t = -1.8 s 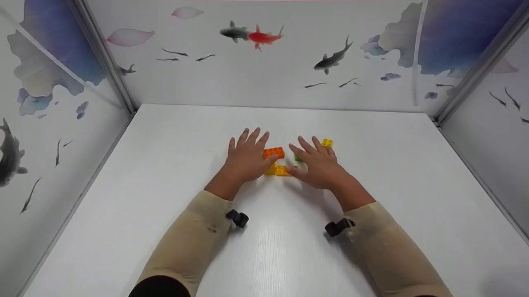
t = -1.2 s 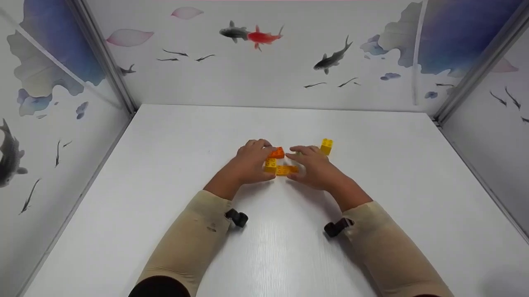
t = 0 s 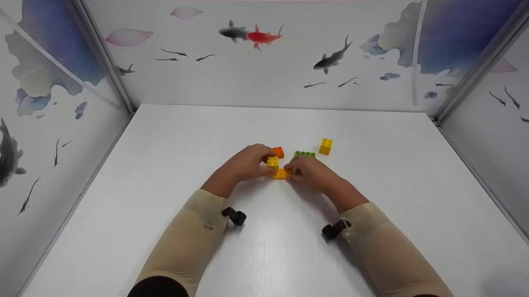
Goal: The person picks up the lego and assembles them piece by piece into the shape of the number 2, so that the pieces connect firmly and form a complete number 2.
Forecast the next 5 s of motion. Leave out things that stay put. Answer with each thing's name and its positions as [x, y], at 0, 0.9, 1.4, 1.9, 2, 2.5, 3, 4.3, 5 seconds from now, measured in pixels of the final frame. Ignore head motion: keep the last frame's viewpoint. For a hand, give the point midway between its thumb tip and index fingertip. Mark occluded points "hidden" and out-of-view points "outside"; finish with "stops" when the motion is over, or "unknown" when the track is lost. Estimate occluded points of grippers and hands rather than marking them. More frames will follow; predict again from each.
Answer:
orange long lego brick: [277, 152] [277, 152] [277, 152] [277, 152] [277, 152] [277, 152] [277, 152] [281, 149] [290, 155]
right hand: [289, 175] [286, 178] [286, 178] [286, 178] [286, 177] [287, 158] [282, 152] [291, 151] [300, 156]

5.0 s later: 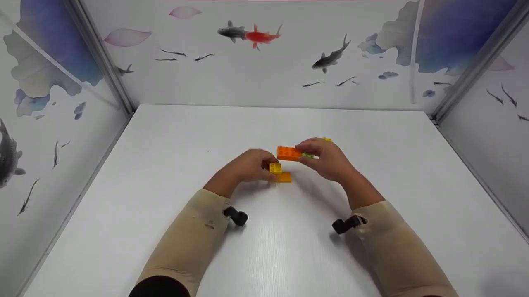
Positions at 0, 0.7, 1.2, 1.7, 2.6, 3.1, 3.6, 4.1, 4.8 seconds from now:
orange long lego brick: [289, 153] [283, 162] stops
right hand: [300, 155] [294, 162] [293, 165] [292, 166] [299, 158] [327, 146] [331, 141] stops

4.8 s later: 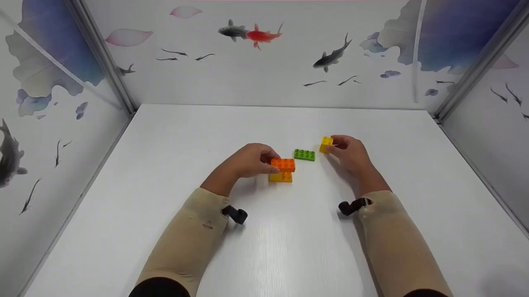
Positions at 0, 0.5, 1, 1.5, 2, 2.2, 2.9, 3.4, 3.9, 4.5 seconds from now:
yellow square lego brick: [326, 144] [321, 139] [302, 141] [290, 155] [290, 157] stops
right hand: [332, 143] [327, 137] [306, 141] [296, 155] [296, 158] [296, 160] [296, 159] [296, 160] [310, 151] [316, 153]

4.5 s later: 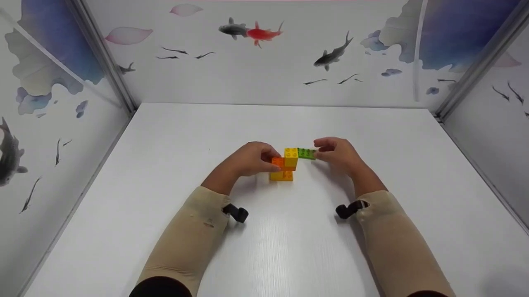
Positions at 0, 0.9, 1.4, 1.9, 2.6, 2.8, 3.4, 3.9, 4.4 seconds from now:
green flat lego plate: [307, 153] [308, 152] [309, 142] [299, 140] [286, 149] stops
right hand: [317, 151] [317, 155] [318, 146] [309, 143] [297, 152] [296, 153] [296, 155] [297, 156] [299, 150]

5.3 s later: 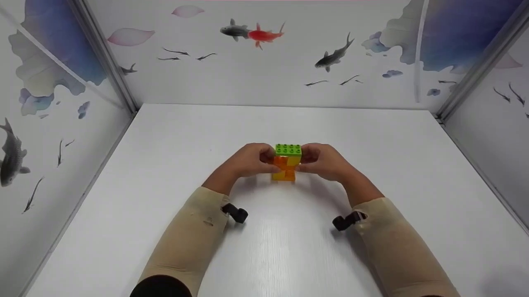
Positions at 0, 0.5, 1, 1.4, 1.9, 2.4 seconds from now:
yellow square lego brick: [279, 174] [280, 171] [283, 165] stops
orange long lego brick: [285, 165] [287, 160] [289, 155] stops
yellow square lego brick: [293, 161] [295, 154] [294, 145] stops
green flat lego plate: [288, 150] [290, 143] [289, 135] [286, 136] [285, 142] [284, 142]
left hand: [282, 166] [281, 161] [281, 155] [281, 155] [280, 159] [269, 143]
right hand: [299, 162] [300, 157] [303, 151] [301, 154] [301, 157] [316, 139]

